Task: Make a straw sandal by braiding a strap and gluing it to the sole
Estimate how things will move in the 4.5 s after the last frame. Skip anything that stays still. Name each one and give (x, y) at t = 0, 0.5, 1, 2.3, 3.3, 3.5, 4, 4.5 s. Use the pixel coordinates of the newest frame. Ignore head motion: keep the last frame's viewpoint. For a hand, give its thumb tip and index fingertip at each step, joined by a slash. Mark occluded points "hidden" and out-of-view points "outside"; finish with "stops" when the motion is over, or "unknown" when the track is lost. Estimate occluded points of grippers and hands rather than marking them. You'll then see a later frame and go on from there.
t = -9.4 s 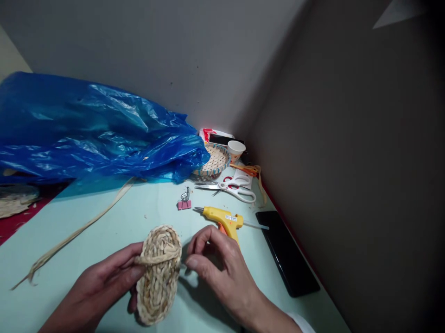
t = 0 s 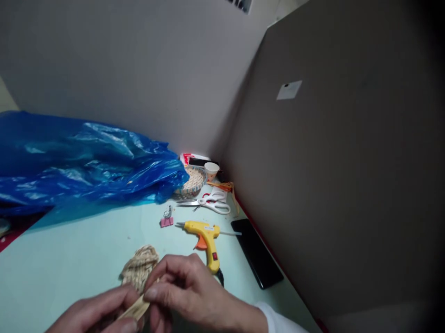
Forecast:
long straw strip: (136, 310) (163, 272) (171, 261) (155, 235) (161, 215) (163, 217) (164, 221) (166, 224)
right hand: (144, 287)/(148, 291) (187, 235)/(175, 236) (184, 211)/(184, 217) (141, 211)/(158, 213) (149, 202)/(169, 193) (148, 200)/(171, 194) (151, 207)/(168, 195) (160, 217)/(170, 202)

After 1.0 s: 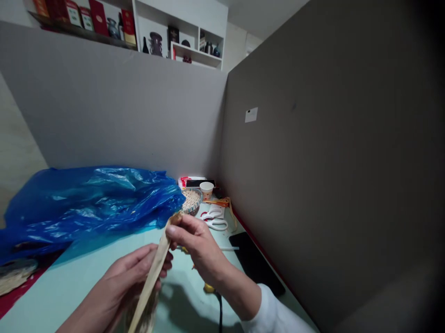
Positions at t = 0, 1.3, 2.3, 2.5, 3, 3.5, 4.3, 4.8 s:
long straw strip: (153, 273) (141, 252) (146, 237) (148, 239) (150, 241) (148, 243) (153, 215) (145, 217)
right hand: (162, 231)/(166, 236) (127, 234)/(145, 236) (134, 227)/(155, 218) (133, 226)/(156, 219) (137, 231)/(155, 220) (140, 237)/(155, 225) (162, 207)/(172, 216) (168, 210)/(174, 225)

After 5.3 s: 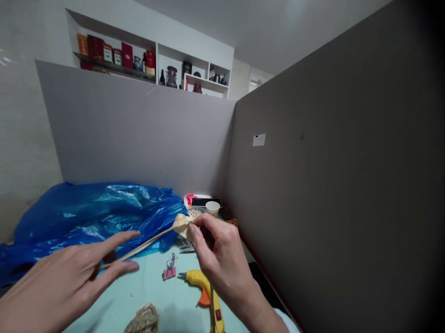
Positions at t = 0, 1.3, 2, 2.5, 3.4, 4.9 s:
long straw strip: (149, 242) (156, 258) (152, 267) (154, 267) (157, 251) (150, 250)
right hand: (189, 227)/(189, 243) (157, 252)/(161, 262) (148, 260)/(158, 265) (144, 255)/(158, 261) (156, 255)/(161, 263) (160, 245)/(163, 240)

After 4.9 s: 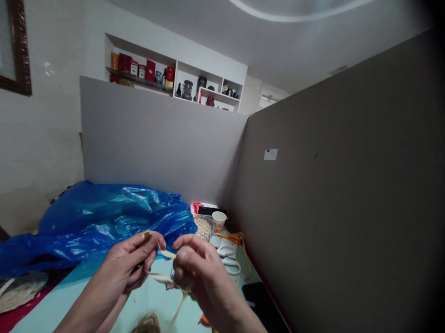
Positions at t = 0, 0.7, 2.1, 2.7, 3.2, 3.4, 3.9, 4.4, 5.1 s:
long straw strip: (164, 255) (137, 259) (163, 294) (177, 267) (181, 261) (170, 256) (168, 253) (170, 254) (169, 266)
right hand: (175, 252)/(175, 247) outside/(129, 305) (178, 259)/(169, 249) (168, 289)/(181, 278) (174, 264)/(179, 260) (164, 279)/(172, 264) (174, 273)/(178, 278) (180, 269)/(179, 266) (178, 267)/(174, 238)

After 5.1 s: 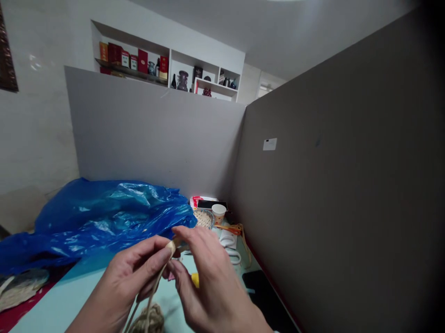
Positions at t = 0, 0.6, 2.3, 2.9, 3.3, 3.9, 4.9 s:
long straw strip: (165, 259) (162, 251) (167, 242) (168, 250) (167, 253) (162, 243) (173, 269)
left hand: (178, 245)/(177, 253) (169, 241)/(173, 228) (166, 263)/(174, 274) (168, 249)/(180, 245) (162, 243)/(169, 236) (166, 242)/(166, 250) (181, 256)/(179, 266)
right hand: (175, 259)/(170, 231) (172, 246)/(163, 244) (166, 252)/(149, 260) (167, 251)/(162, 283) (169, 258)/(166, 260) (177, 254)/(170, 273) (186, 234)/(187, 243)

